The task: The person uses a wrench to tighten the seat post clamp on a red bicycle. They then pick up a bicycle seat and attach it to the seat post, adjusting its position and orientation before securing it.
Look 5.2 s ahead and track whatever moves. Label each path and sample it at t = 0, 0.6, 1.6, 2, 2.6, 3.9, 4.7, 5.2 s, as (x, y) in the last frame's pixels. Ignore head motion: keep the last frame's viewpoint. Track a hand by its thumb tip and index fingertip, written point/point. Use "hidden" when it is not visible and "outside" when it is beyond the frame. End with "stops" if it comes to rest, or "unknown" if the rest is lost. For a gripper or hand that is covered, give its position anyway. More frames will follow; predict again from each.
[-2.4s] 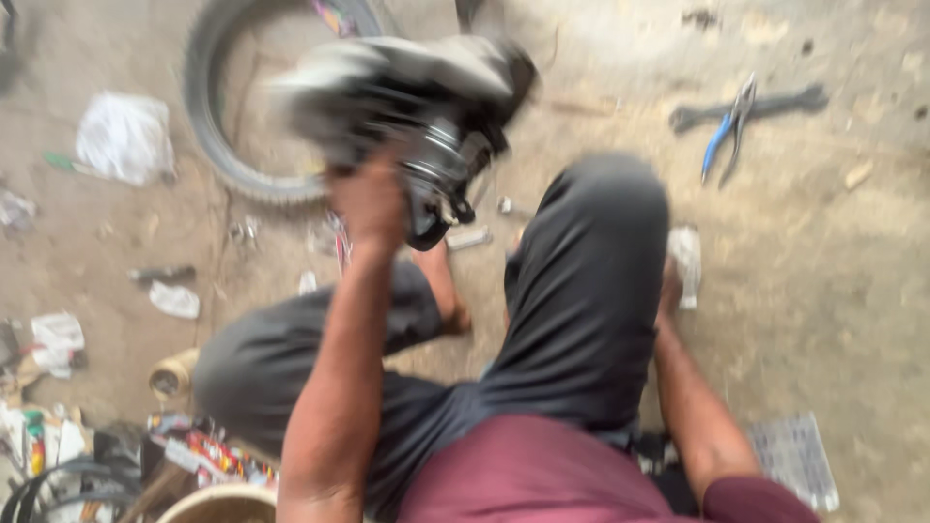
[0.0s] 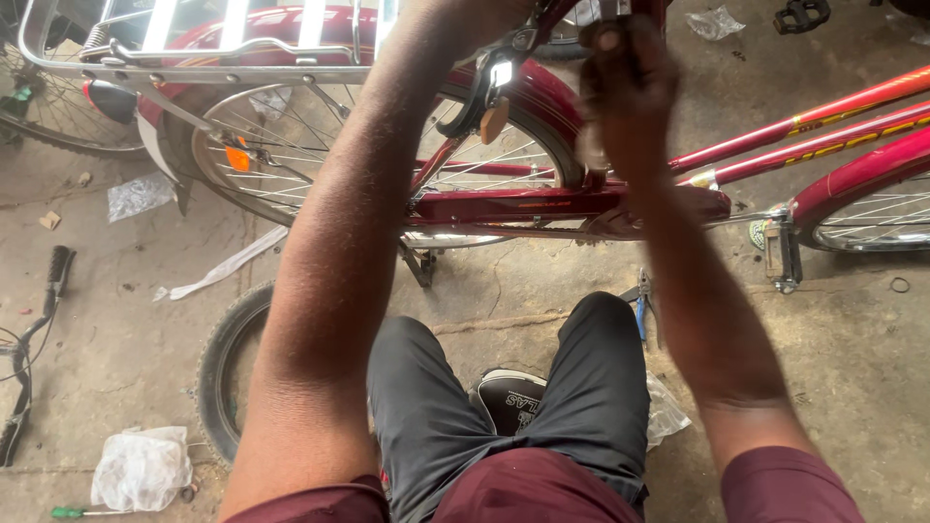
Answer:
steel ring wrench: (616, 17) (690, 9) (643, 90) (641, 94) (635, 221) (761, 255) (789, 229) (684, 114)
red bicycle with rear rack: (610, 182) (610, 182) (610, 182) (610, 182) (640, 85) (676, 90) (700, 78) (751, 77)
left hand: outside/(528, 3) outside unknown
right hand: (610, 31)/(586, 57) (670, 23)/(654, 72) (665, 68)/(622, 130) (660, 102)/(626, 152) (650, 224)/(643, 250) (796, 268)/(783, 272) (821, 233)/(816, 233) (678, 123)/(653, 123)

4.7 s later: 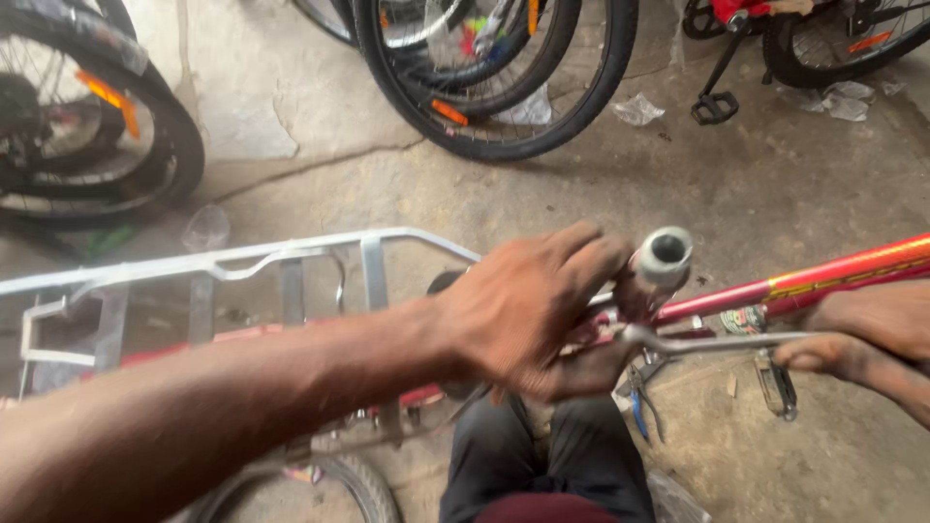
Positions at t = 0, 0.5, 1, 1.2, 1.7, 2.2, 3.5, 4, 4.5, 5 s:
steel ring wrench: (756, 343) (627, 253) (639, 306) (620, 400) (673, 394) (698, 364) (558, 390) (744, 193) (595, 290) (763, 84)
red bicycle with rear rack: (639, 305) (661, 256) (634, 347) (638, 361) (583, 345) (584, 333) (561, 336) (554, 338) (545, 343) (543, 350)
left hand: (612, 346)/(621, 270) (677, 214)/(659, 184) (614, 351)/(631, 284) (622, 440)/(629, 326) (545, 386)/(528, 261) (529, 355)/(521, 256) (510, 349)/(500, 258) (508, 366)/(495, 260) (473, 343)/(479, 262) (463, 350)/(476, 284)
right hand: (788, 351)/(783, 344) (624, 265)/(599, 261) (641, 335)/(616, 348) (634, 425)/(605, 408) (624, 423)/(648, 404) (663, 381)/(689, 366) (547, 393)/(546, 382) (890, 293)/(876, 165) (642, 314)/(562, 215) (827, 254)/(792, 167)

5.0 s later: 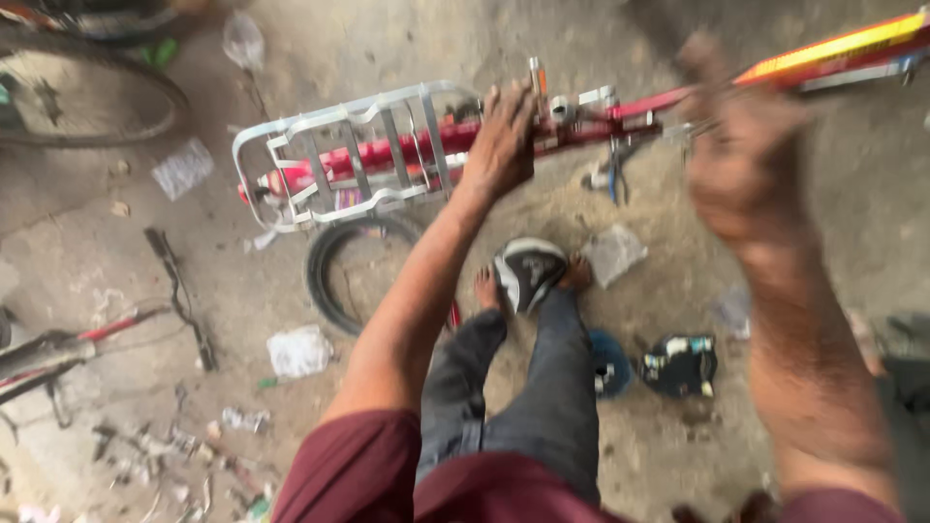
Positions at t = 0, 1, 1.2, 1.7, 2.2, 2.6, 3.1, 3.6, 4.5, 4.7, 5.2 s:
steel ring wrench: (671, 41) (675, 107) (675, 118) (792, 6) (728, 66) (687, 104) (644, 144) (685, 77) (642, 155) (629, 170) (603, 135)
red bicycle with rear rack: (570, 123) (583, 115) (591, 111) (581, 105) (586, 108) (587, 107) (582, 119) (562, 112) (558, 113) stops
left hand: (523, 133)/(532, 91) (528, 142)/(516, 84) (529, 143)/(512, 92) (515, 145)/(508, 122) (516, 138)/(512, 112) (517, 136)/(514, 108) (541, 136)/(521, 82) (543, 138)/(518, 86) (549, 138)/(524, 77) (549, 142)/(531, 78) (533, 148)/(511, 94)
right hand: (671, 114)/(671, 79) (654, 131)/(645, 99) (687, 125)/(682, 89) (682, 109)/(681, 75) (666, 106)/(669, 69) (883, 119)/(897, 54) (656, 172)/(663, 146) (679, 109)/(679, 91) (645, 173)/(652, 155) (644, 183)/(636, 168) (610, 131)/(616, 136)

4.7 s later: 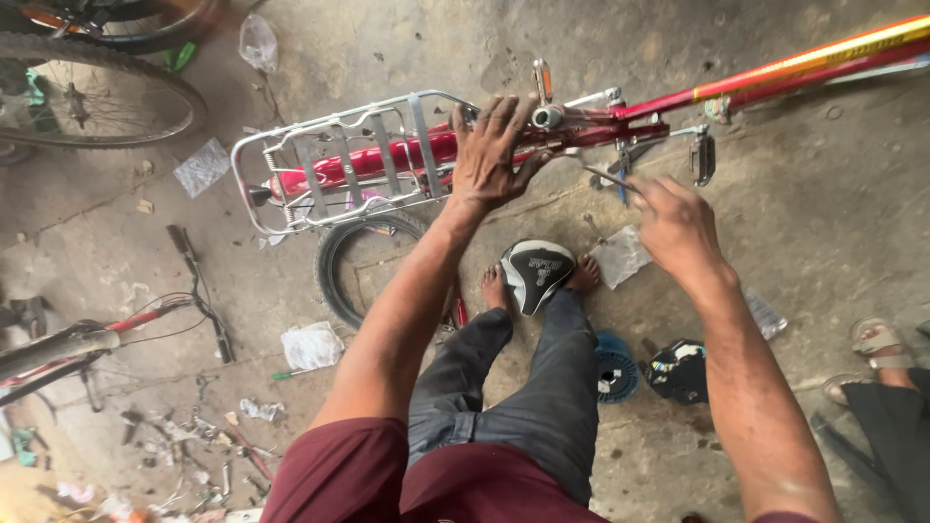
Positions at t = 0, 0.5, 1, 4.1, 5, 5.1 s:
steel ring wrench: (625, 185) (599, 149) (583, 163) (599, 159) (587, 166) (592, 172)
red bicycle with rear rack: (555, 128) (551, 125) (557, 121) (540, 144) (552, 129) (554, 132)
left hand: (547, 155)/(528, 93) (531, 160)/(511, 107) (535, 162)/(511, 111) (537, 158)/(523, 131) (540, 160)/(513, 108) (538, 162)/(511, 110)
right hand: (639, 198)/(632, 182) (606, 145)/(613, 151) (579, 161)/(590, 156) (645, 162)/(640, 188) (612, 176)/(601, 175) (619, 185)/(618, 179)

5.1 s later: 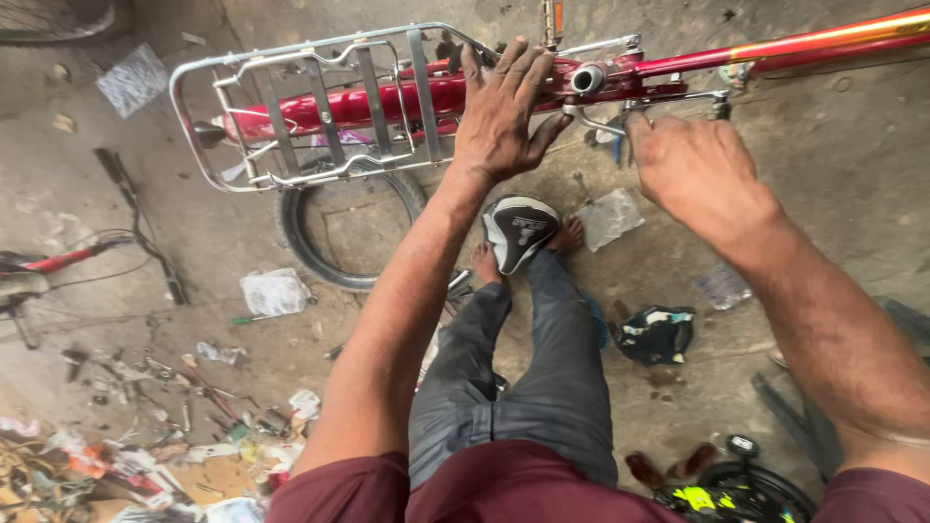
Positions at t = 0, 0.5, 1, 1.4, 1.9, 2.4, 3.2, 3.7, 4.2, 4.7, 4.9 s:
steel ring wrench: (628, 134) (662, 132) (635, 122) (605, 116) (646, 126) (651, 129) (613, 116) (648, 133) (664, 140) (628, 114) (612, 119)
red bicycle with rear rack: (590, 81) (596, 75) (604, 57) (607, 66) (595, 77) (601, 67) (602, 70) (596, 82) (603, 74) stops
right hand: (658, 151)/(657, 143) (686, 142)/(704, 173) (656, 107)/(652, 96) (622, 116)/(605, 99) (644, 126)/(645, 128) (687, 146)/(689, 144) (618, 98)/(611, 87) (641, 138)/(644, 118) (699, 150)/(698, 143) (620, 91)/(631, 99) (619, 122)/(615, 103)

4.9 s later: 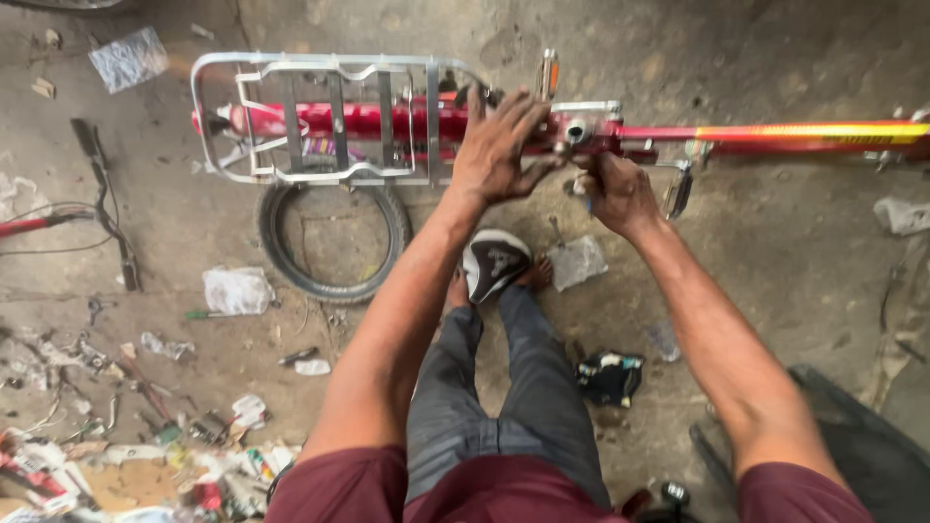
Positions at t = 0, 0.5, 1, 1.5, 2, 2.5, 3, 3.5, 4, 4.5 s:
steel ring wrench: (581, 171) (610, 162) (630, 177) (595, 158) (587, 163) (615, 169) (614, 180) (607, 182) (608, 179) (592, 180)
red bicycle with rear rack: (581, 134) (577, 126) (577, 119) (580, 110) (574, 125) (571, 125) (570, 125) (581, 116) (576, 123) (547, 153)
left hand: (554, 160)/(538, 101) (558, 157)/(537, 98) (552, 157)/(536, 97) (551, 162)/(537, 101) (555, 161)/(534, 101) (552, 156)/(533, 98) (543, 159)/(530, 102) (537, 167)/(523, 111) (540, 170)/(525, 113) (536, 179)/(536, 129)
right hand: (587, 175)/(585, 158) (634, 182)/(629, 170) (662, 174)/(657, 174) (594, 139)/(601, 139) (606, 182)/(596, 168) (638, 184)/(630, 184) (639, 192)/(630, 174) (632, 190)/(620, 170) (622, 177)/(615, 164) (588, 179)/(588, 166)

